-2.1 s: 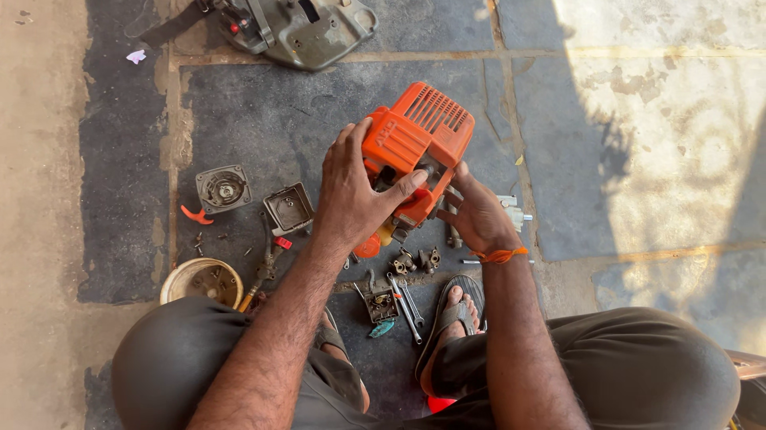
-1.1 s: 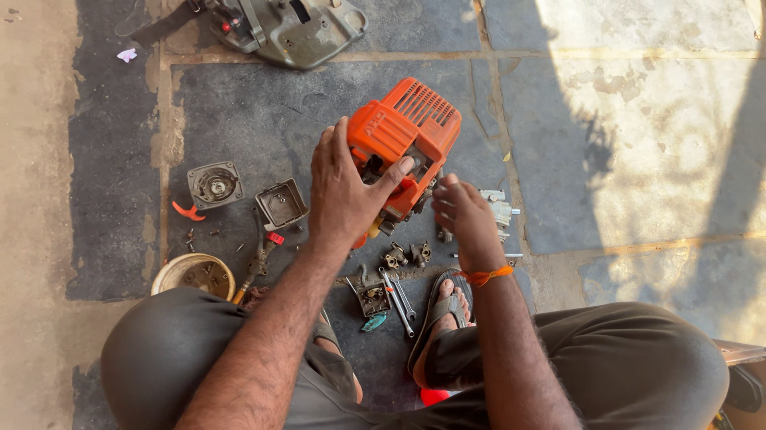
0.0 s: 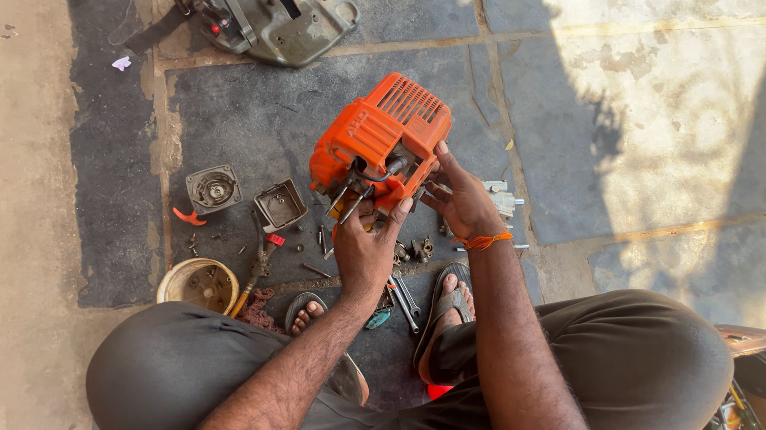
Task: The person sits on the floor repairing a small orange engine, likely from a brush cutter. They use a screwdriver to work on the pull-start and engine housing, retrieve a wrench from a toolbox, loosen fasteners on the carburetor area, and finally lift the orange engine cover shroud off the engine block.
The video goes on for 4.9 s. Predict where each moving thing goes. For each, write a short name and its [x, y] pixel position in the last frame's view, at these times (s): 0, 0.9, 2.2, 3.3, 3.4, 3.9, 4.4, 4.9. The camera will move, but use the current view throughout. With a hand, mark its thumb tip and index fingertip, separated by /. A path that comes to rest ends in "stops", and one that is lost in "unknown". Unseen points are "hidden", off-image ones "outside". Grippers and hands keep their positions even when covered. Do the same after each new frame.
left hand: [410, 208]/[378, 205] [406, 206]/[373, 200] [408, 236]/[349, 210] [421, 207]/[345, 185] [421, 207]/[344, 185] [414, 210]/[349, 188] [412, 207]/[351, 184] [411, 209]/[352, 182]
right hand: [450, 147]/[423, 165] [452, 145]/[423, 171] [449, 146]/[427, 169] [448, 149]/[429, 155] [455, 150]/[433, 155] [438, 171]/[421, 189] [453, 160]/[416, 174] [415, 164]/[411, 172]

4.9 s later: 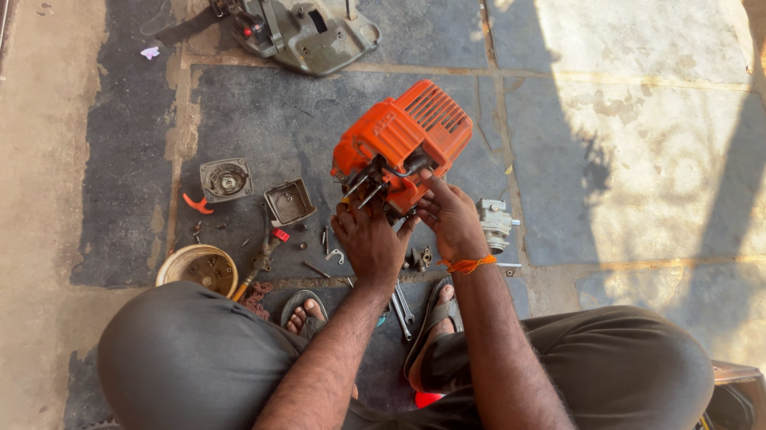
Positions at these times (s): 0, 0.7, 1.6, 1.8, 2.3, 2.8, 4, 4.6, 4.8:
left hand: [418, 215]/[365, 184] [412, 219]/[365, 190] [415, 217]/[369, 188] [413, 218]/[370, 190] [417, 222]/[370, 189] [398, 190]/[340, 151] [432, 195]/[381, 106] [437, 204]/[369, 102] [416, 206]/[352, 108]
right hand: [428, 171]/[421, 181] [429, 178]/[421, 186] [426, 177]/[418, 185] [429, 173]/[415, 183] [427, 166]/[427, 182] [430, 164]/[429, 157] [437, 174]/[434, 167] [432, 168]/[436, 156] [468, 106]/[485, 98]

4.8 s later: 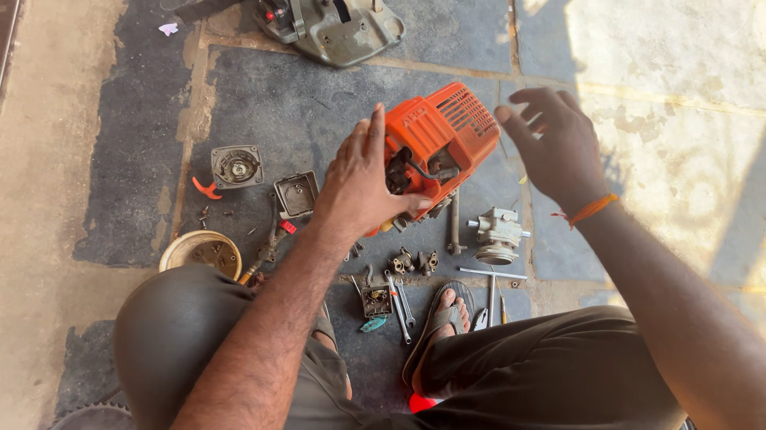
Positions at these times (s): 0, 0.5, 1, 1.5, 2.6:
orange engine cover: [431, 137] [434, 135] [429, 139] [426, 138] [422, 90]
black spark plug cap with wire: [445, 173] [445, 173] [443, 178] [399, 160] hidden
left hand: [429, 211]/[373, 106] [446, 198]/[416, 110] [443, 185]/[428, 171] [399, 173]/[384, 172] [374, 117]/[331, 64]
right hand: [494, 115]/[511, 107] [465, 121]/[464, 111] [469, 104]/[460, 112] [465, 95]/[453, 120] [548, 53]/[488, 63]

